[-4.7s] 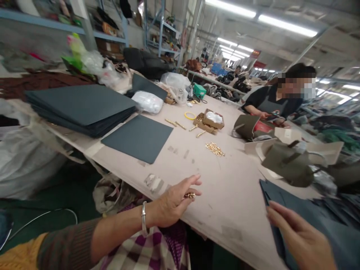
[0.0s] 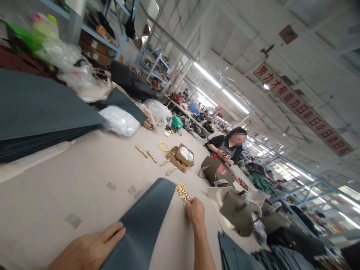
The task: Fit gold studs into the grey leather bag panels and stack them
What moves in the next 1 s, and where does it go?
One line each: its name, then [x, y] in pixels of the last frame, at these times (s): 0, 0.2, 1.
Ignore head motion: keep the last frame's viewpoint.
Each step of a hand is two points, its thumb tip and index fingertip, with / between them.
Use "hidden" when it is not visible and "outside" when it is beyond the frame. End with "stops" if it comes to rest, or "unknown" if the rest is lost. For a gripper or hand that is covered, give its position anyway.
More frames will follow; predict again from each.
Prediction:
right hand: [191, 203]/[189, 205] [185, 205]/[182, 208] [124, 231]/[117, 239]

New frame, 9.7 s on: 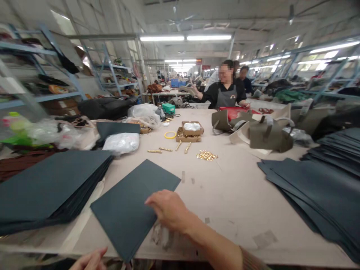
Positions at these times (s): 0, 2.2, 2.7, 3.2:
grey leather panel: [135, 204] [195, 192] [197, 200] [199, 208]
right hand: [151, 208]/[145, 210] [201, 183]/[199, 180] [210, 161]/[211, 161] [214, 158]/[213, 159]

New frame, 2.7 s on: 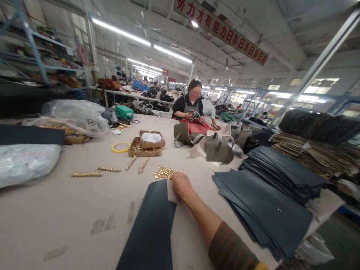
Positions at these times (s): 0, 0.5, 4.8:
grey leather panel: [151, 246] [156, 261] [252, 209]
right hand: [171, 181]/[172, 181] [174, 179]/[174, 180] outside

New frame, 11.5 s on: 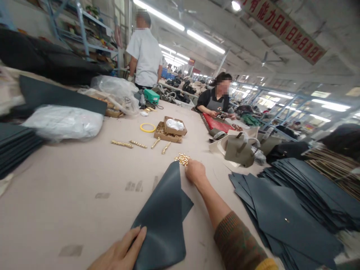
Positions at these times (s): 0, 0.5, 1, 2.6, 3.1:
grey leather panel: hidden [162, 223] [161, 215] [252, 216] [270, 213]
gold stud: hidden [140, 229] hidden [258, 217] [292, 226]
right hand: [190, 167]/[189, 166] [160, 207]/[160, 206] [142, 230]/[137, 239] [279, 207]/[279, 185] [299, 207]/[305, 205]

